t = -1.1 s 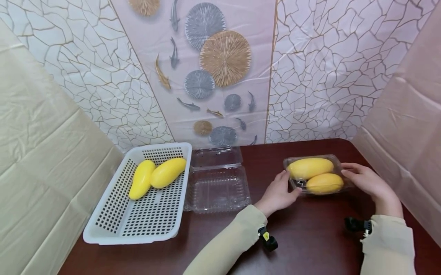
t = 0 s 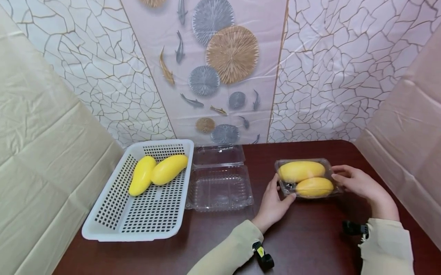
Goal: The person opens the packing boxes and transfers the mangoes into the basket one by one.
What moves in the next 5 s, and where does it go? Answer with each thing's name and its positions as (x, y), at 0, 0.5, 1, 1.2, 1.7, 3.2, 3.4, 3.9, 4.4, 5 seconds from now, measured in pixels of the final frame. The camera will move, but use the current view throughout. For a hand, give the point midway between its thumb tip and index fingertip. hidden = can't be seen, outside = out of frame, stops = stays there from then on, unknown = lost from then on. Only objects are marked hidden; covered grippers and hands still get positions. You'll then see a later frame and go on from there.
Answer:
small yellow mango: (315, 187) (299, 185) stops
right hand: (334, 173) (328, 167) (302, 180) (299, 181) (299, 181) (292, 182) (292, 179) (291, 180) (295, 174) (302, 177)

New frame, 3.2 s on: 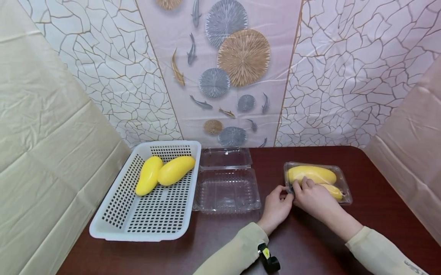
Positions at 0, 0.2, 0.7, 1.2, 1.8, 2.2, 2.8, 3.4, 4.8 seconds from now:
clear plastic clamshell box: (318, 183) (318, 183) (318, 183) (316, 182) (311, 182) (311, 183) (312, 186) (321, 199) (318, 201)
large yellow mango: (312, 174) (312, 174) (312, 174) (312, 174) (312, 174) (312, 174) (306, 177) (317, 195) (315, 198)
small yellow mango: (332, 192) (332, 192) (332, 192) (332, 192) (332, 192) (332, 192) (315, 194) (323, 218) (323, 221)
left hand: (295, 191) (295, 191) (294, 190) (294, 190) (293, 187) (292, 187) (293, 192) (293, 203) (292, 208)
right hand: (301, 187) (301, 184) (300, 185) (304, 179) (312, 183) (334, 187) (339, 190) (359, 170) (353, 200)

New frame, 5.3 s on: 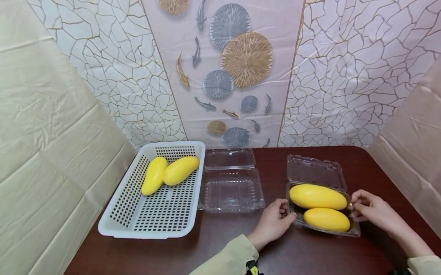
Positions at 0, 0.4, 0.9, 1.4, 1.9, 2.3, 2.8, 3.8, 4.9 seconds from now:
large yellow mango: (318, 197) (318, 197) (317, 197) (319, 197) (320, 197) (319, 196) (320, 196) (320, 178) (203, 151)
left hand: (295, 207) (296, 206) (304, 201) (318, 204) (315, 193) (314, 192) (317, 192) (322, 172) (206, 144)
right hand: (354, 203) (350, 201) (348, 200) (348, 200) stops

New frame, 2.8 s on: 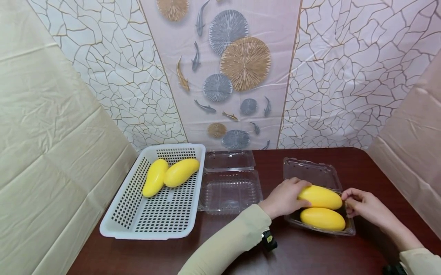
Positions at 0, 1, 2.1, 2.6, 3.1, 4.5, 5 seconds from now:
large yellow mango: (319, 197) (318, 179) (202, 153) (166, 172) (166, 190) (152, 207) (149, 208)
left hand: (315, 192) (320, 173) (206, 146) (166, 165) (166, 182) (148, 200) (143, 208)

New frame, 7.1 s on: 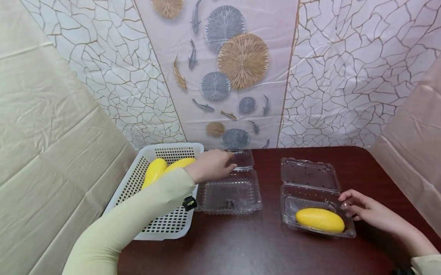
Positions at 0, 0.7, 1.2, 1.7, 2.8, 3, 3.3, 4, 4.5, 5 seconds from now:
small yellow mango: (320, 220) (320, 220) (320, 220) (323, 220) (320, 205) (319, 197) (306, 188) (215, 169) (183, 171) (178, 194)
left hand: (238, 165) (291, 191) (321, 204) (326, 217) (324, 203) (321, 197) (308, 187) (222, 171) (188, 177) (185, 194)

